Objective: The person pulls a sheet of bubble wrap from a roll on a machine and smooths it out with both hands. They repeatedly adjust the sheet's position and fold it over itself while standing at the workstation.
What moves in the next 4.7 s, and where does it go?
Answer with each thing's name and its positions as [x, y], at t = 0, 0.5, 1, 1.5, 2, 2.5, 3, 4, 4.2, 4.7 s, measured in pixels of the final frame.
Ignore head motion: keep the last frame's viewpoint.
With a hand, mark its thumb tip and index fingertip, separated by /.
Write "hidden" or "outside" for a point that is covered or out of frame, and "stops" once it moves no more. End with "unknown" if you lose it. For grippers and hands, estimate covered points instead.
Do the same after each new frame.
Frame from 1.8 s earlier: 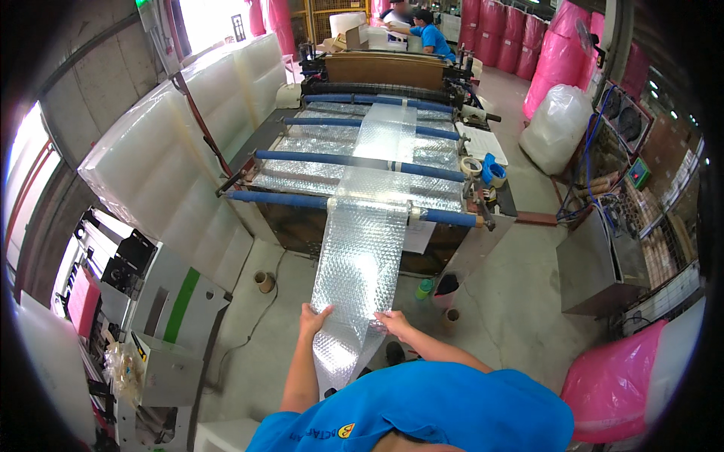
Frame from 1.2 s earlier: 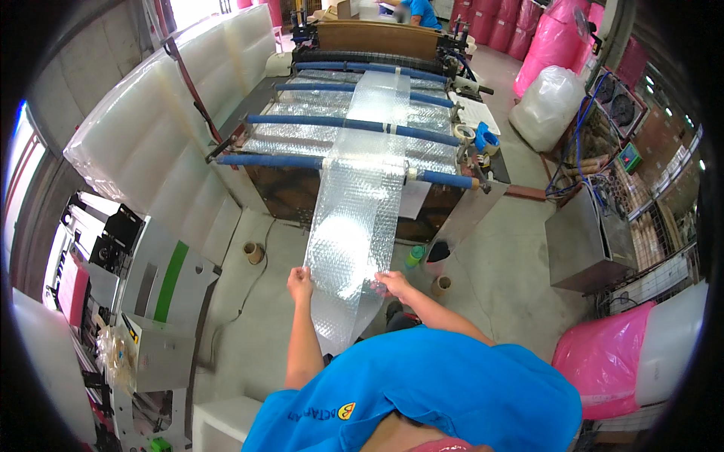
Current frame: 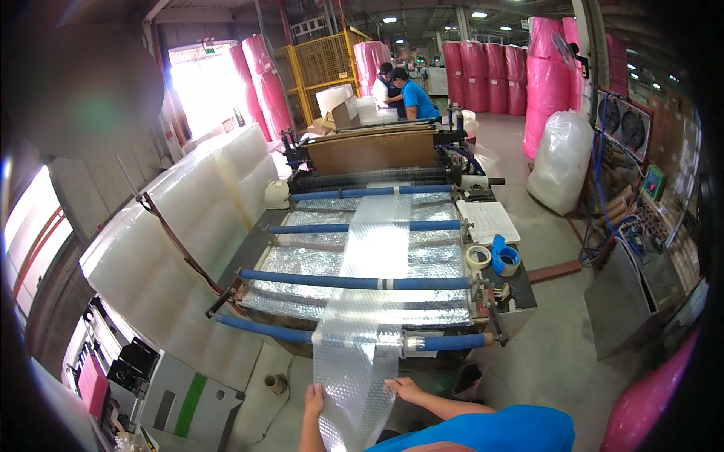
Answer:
clear bubble wrap sheet: [358, 350] [363, 366] [353, 389] [351, 391] [362, 376] [361, 372] [363, 353] [348, 393] [353, 389] [364, 381]
left hand: [320, 385]/[319, 391] [340, 417]/[329, 414] [308, 422]/[308, 422] [320, 424]/[307, 419] [333, 420]/[321, 422] [336, 408]/[324, 409] [336, 358]/[324, 360] [319, 425]/[312, 422] [319, 426]/[317, 423] [337, 432]/[330, 430]
right hand: [387, 382]/[385, 387] [382, 408]/[382, 408] [377, 435]/[376, 436] [379, 435]/[376, 437] [383, 434]/[385, 436] [389, 425]/[392, 424] [395, 371]/[393, 372] [368, 433]/[389, 411] [381, 427]/[382, 426] [387, 429]/[387, 429]

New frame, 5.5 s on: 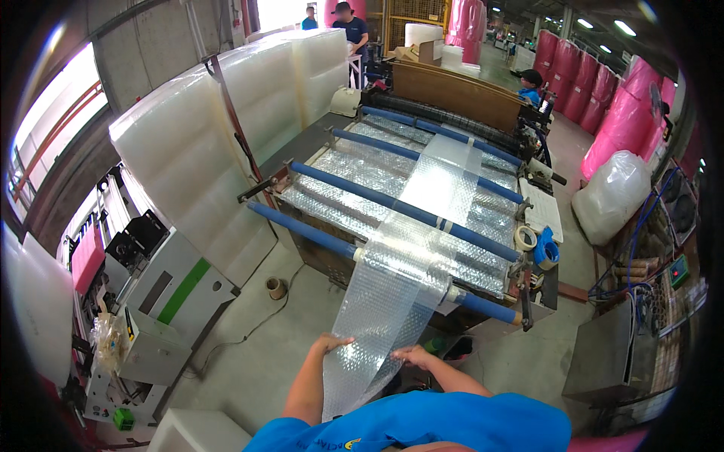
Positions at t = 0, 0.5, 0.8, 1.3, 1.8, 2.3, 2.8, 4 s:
clear bubble wrap sheet: [385, 303] [391, 289] [384, 310] [370, 324] [377, 315] [377, 304] [364, 297] [391, 274]
left hand: [353, 341]/[333, 342] [367, 299]/[351, 295] [348, 344]/[329, 335] [323, 345]/[313, 334] [324, 340]/[318, 338] [327, 337]/[321, 342] [320, 345]/[315, 341] [374, 343]/[365, 334]
right hand: [395, 353]/[392, 355] [416, 315]/[411, 314] [393, 357]/[389, 355] [387, 374]/[380, 375] [384, 374]/[381, 375] [378, 373]/[376, 373] [369, 373]/[370, 377] [365, 348]/[364, 349]

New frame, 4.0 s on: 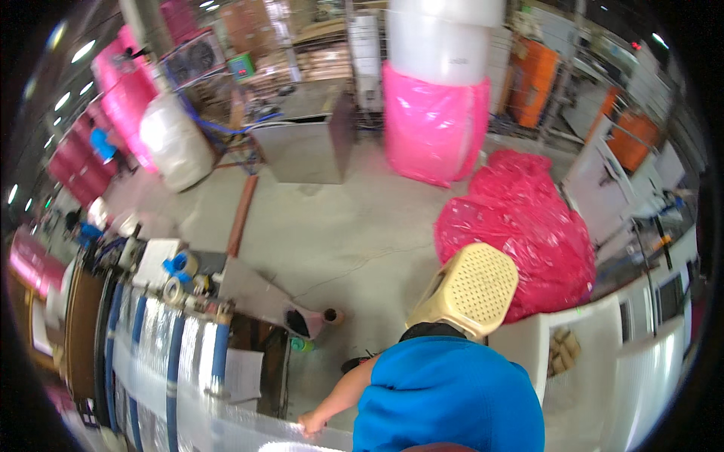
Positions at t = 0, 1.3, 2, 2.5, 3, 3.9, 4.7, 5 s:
clear bubble wrap sheet: [232, 427] [273, 430] [264, 428] [241, 430] [267, 433] [270, 434] [207, 400] [212, 412]
left hand: [304, 423]/[300, 429] outside outside outside outside outside [283, 396]/[278, 398] [276, 375]/[272, 378]
right hand: [305, 437]/[308, 436] [316, 415]/[318, 412] [286, 408]/[287, 405] [252, 407]/[257, 409] [325, 421]/[332, 419] [324, 420]/[329, 418] [325, 425]/[330, 420] [290, 427]/[296, 424]

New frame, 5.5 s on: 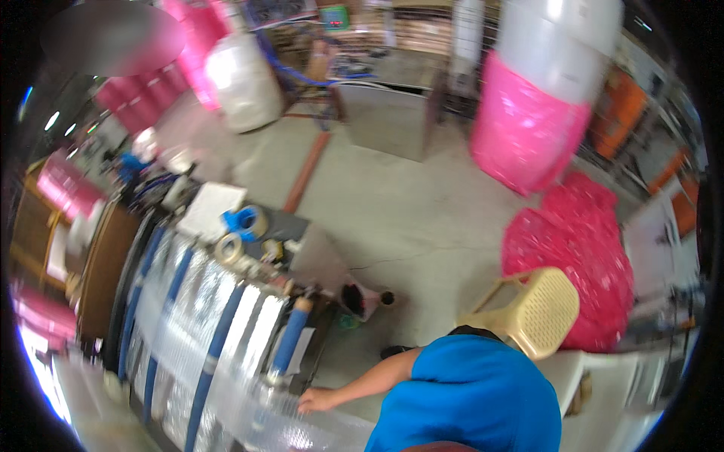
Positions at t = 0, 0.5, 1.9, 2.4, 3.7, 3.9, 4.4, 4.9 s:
clear bubble wrap sheet: [255, 407] [304, 413] [305, 401] [298, 402] [313, 436] [316, 441] [311, 419] [302, 399]
left hand: [308, 410]/[305, 413] [337, 442]/[333, 451] [333, 446]/[339, 445] [300, 442]/[306, 439] outside outside outside [346, 435]/[344, 438]
right hand: [301, 411]/[305, 411] [356, 408]/[358, 409] [364, 393]/[366, 390] [329, 386]/[332, 381] [369, 413]/[372, 414] [368, 418]/[372, 418] [369, 402]/[371, 400] [370, 392]/[369, 387]

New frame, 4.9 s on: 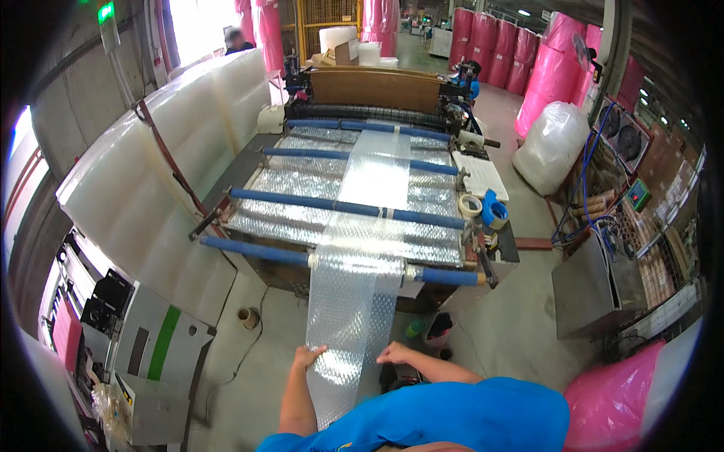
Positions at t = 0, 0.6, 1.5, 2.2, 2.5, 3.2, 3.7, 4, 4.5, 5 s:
clear bubble wrap sheet: [353, 303] [353, 282] [347, 304] [345, 317] [346, 312] [347, 307] [348, 287] [348, 293] [349, 312] [340, 317]
left hand: [326, 350]/[315, 349] [329, 291]/[319, 293] [319, 353]/[295, 353] [303, 361]/[297, 360] [313, 363]/[306, 363] [317, 355]/[309, 359] [321, 294]/[314, 297] [318, 321]/[314, 327] [326, 362]/[309, 357] [301, 361]/[290, 361]
right hand: [377, 361]/[380, 359] [382, 306]/[383, 308] [363, 364]/[363, 368] [367, 367]/[365, 371] [367, 367]/[368, 370] [371, 360]/[372, 363] [381, 302]/[376, 307] [378, 320]/[373, 323] [371, 369]/[370, 371] [369, 371]/[367, 374]

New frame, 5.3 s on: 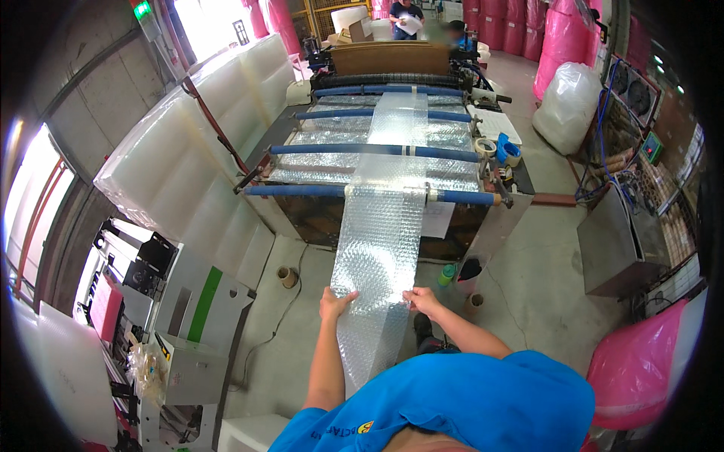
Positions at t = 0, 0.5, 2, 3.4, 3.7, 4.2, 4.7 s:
clear bubble wrap sheet: [378, 243] [379, 244] [383, 231] [380, 238] [381, 243] [384, 217] [386, 222]
left hand: [356, 295]/[332, 291] [358, 299]/[340, 300] [365, 264]/[346, 261] [346, 276]/[340, 282] [347, 284]/[342, 291] [355, 227]/[352, 235] [357, 244]/[362, 259]
right hand: [404, 293]/[403, 297] [406, 294]/[405, 299] [402, 274]/[401, 277] [406, 283]/[405, 288] [405, 291]/[406, 295] [413, 234]/[413, 239] [409, 252]/[418, 243]

